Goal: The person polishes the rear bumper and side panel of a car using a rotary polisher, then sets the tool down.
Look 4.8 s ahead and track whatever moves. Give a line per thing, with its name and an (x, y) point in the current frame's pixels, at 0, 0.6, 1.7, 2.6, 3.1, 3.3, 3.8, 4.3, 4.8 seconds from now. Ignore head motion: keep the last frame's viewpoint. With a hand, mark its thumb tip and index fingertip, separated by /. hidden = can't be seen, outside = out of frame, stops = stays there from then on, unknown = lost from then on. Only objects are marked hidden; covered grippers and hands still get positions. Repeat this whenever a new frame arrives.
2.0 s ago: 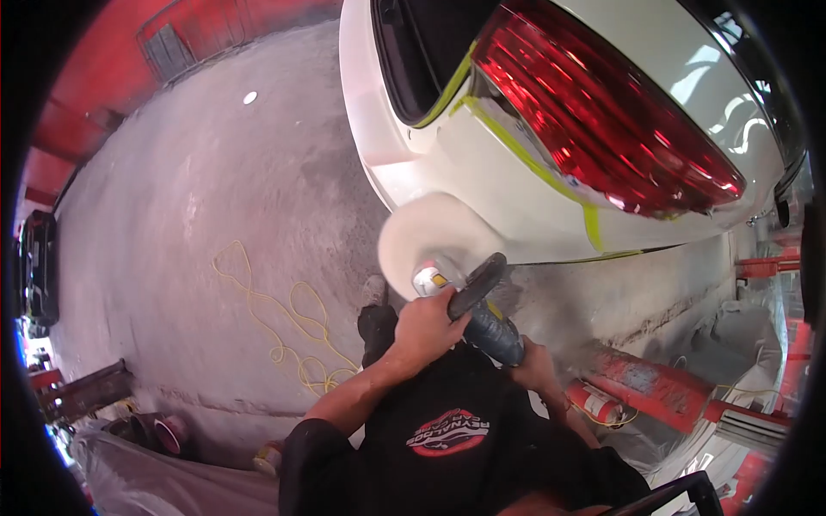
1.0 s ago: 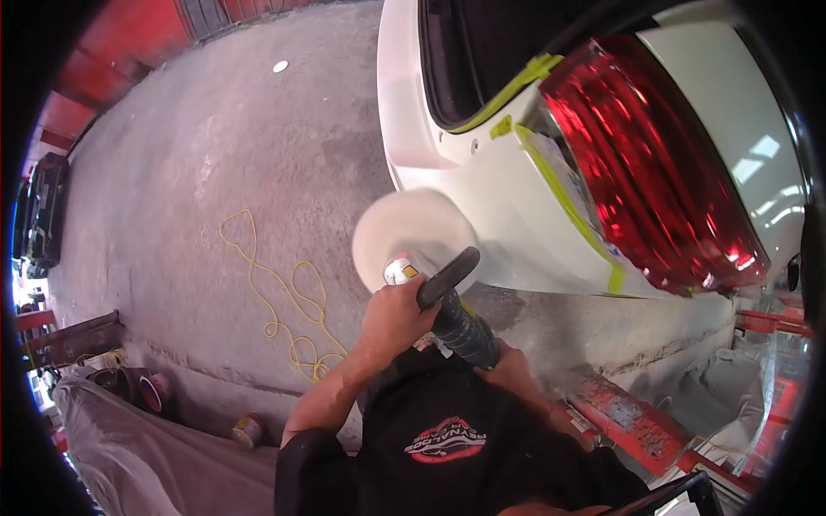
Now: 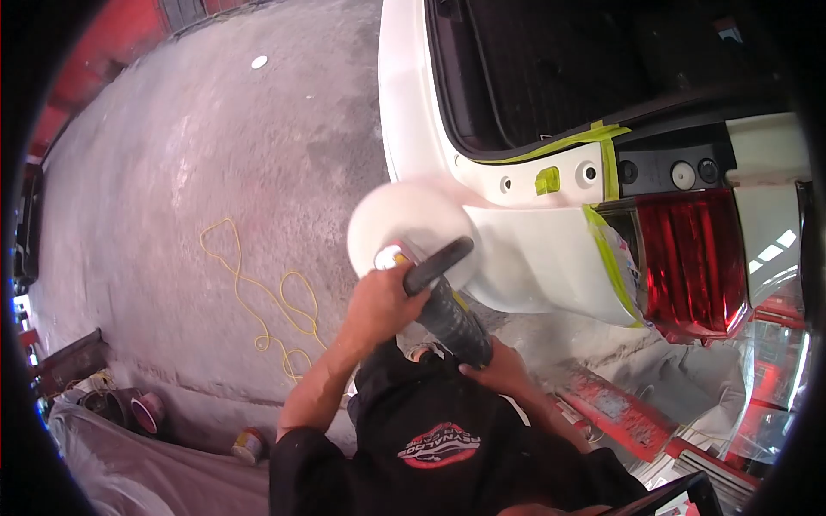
rotary polisher with white pad: (423, 275) (408, 260) (441, 294) (485, 347) (433, 287) (448, 306) (498, 340) (477, 318) (432, 289)
black power cord: hidden hidden hidden hidden (526, 345) (530, 352) (570, 380) (546, 353) (527, 343)
left hand: (424, 287)/(413, 278) (409, 267)/(400, 259) (447, 317)/(437, 309) (504, 379)/(495, 360) (439, 294)/(423, 299) (455, 324)/(439, 325) (496, 365)/(481, 368) (489, 334)/(470, 338) (450, 292)/(428, 293)
right hand: (462, 366)/(481, 342) (451, 353)/(470, 329) (481, 376)/(497, 354) (517, 411)/(525, 392) (469, 362)/(478, 345) (483, 376)/(488, 358) (529, 403)/(540, 380) (512, 389)/(521, 371) (472, 370)/(474, 351)

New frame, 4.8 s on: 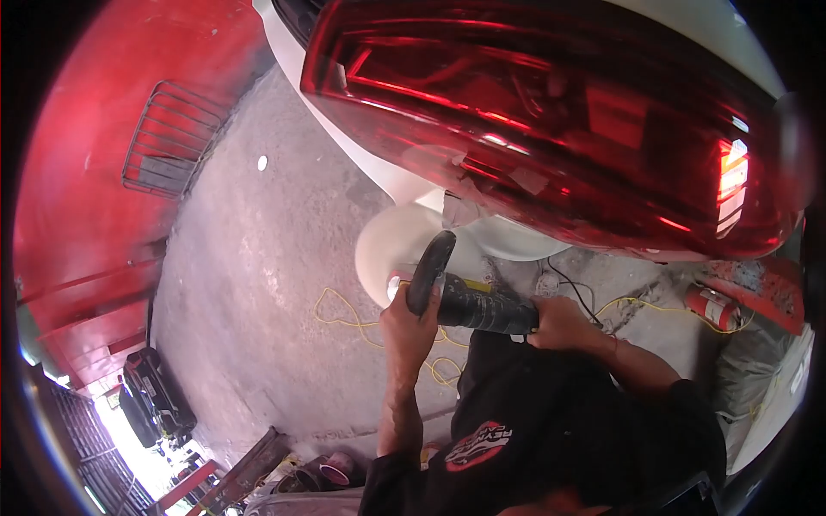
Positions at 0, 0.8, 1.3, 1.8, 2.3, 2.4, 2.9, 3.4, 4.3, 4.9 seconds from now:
rotary polisher with white pad: (436, 284) (413, 272) (471, 286) (424, 274) (445, 282) (472, 284) (438, 272) (461, 282) (449, 276) (586, 286)
black power cord: (570, 284) (549, 277) hidden hidden hidden hidden hidden hidden hidden hidden
left hand: (436, 286)/(423, 294) (408, 284)/(399, 283) (473, 322)/(459, 304) (417, 296)/(408, 289) (437, 310)/(425, 301) (468, 323)/(457, 311) (430, 304)/(421, 291) (453, 320)/(445, 307) (441, 303)/(433, 297) (613, 310)/(597, 307)
right hand: (529, 335)/(528, 312) (506, 329)/(512, 304) (555, 354)/(564, 330) (516, 331)/(524, 303) (533, 353)/(544, 324) (559, 360)/(568, 332) (527, 341)/(540, 313) (549, 353)/(561, 325) (546, 333)/(555, 305) (663, 291)/(658, 269)

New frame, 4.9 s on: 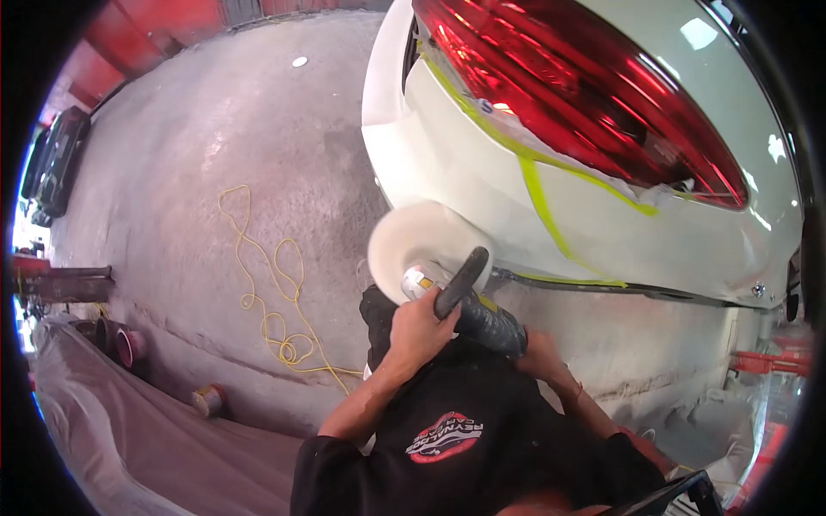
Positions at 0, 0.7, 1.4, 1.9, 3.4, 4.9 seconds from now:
rotary polisher with white pad: (445, 286) (494, 277) (449, 257) (490, 296) (469, 274) (359, 308)
left hand: (457, 304)/(444, 296) (510, 340)/(496, 323) (465, 318)/(446, 309) (504, 321)/(491, 318) (479, 333)/(467, 315) (353, 325)/(346, 322)
right hand: (511, 355)/(517, 335) (554, 350)/(566, 330) (527, 334)/(538, 305) (560, 354)/(562, 335) (529, 351)/(541, 327) (438, 376)/(444, 348)

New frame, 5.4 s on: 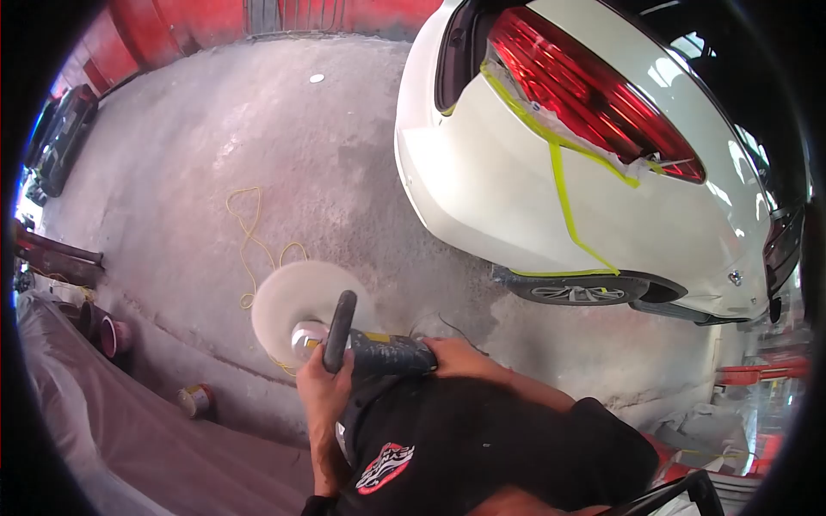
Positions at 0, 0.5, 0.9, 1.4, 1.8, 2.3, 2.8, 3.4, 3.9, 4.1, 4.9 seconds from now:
rotary polisher with white pad: (336, 335) (223, 288) (226, 202) (279, 100) (333, 62) (315, 75) (290, 86) (294, 78) (295, 68) (287, 68) (267, 169)
black power cord: (454, 328) (346, 281) (364, 266) (399, 173) (369, 171) (291, 184) (260, 210) (173, 240) (203, 135) (187, 157) (247, 220)
left hand: (348, 352)/(335, 347) (216, 299)/(215, 299) (222, 204)/(216, 207) (277, 90)/(275, 91) (325, 53)/(329, 55) (305, 65)/(312, 66) (282, 78)/(293, 79) (297, 68)/(301, 65) (289, 63)/(300, 66) (283, 63)/(293, 67) (286, 137)/(295, 147)
right hand: (425, 371)/(419, 346) (303, 334)/(305, 313) (276, 269)/(291, 252) (302, 155)/(315, 151) (309, 120)/(325, 122) (259, 106)/(267, 120) (237, 175)/(234, 196) (172, 241)/(171, 239) (193, 120)/(193, 120) (191, 121)/(190, 121) (252, 148)/(272, 172)

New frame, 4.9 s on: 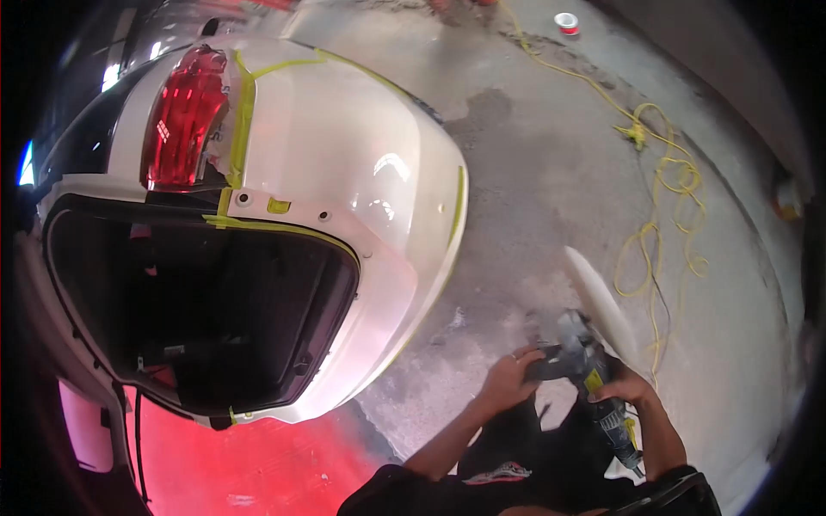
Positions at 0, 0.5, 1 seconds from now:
rotary polisher with white pad: (594, 355) (606, 252) (600, 268)
left hand: (540, 380)/(539, 357) (539, 385)/(529, 371) (538, 383)/(528, 369)
right hand: (590, 399)/(590, 348) (609, 290)/(614, 277) (591, 298)/(605, 287)

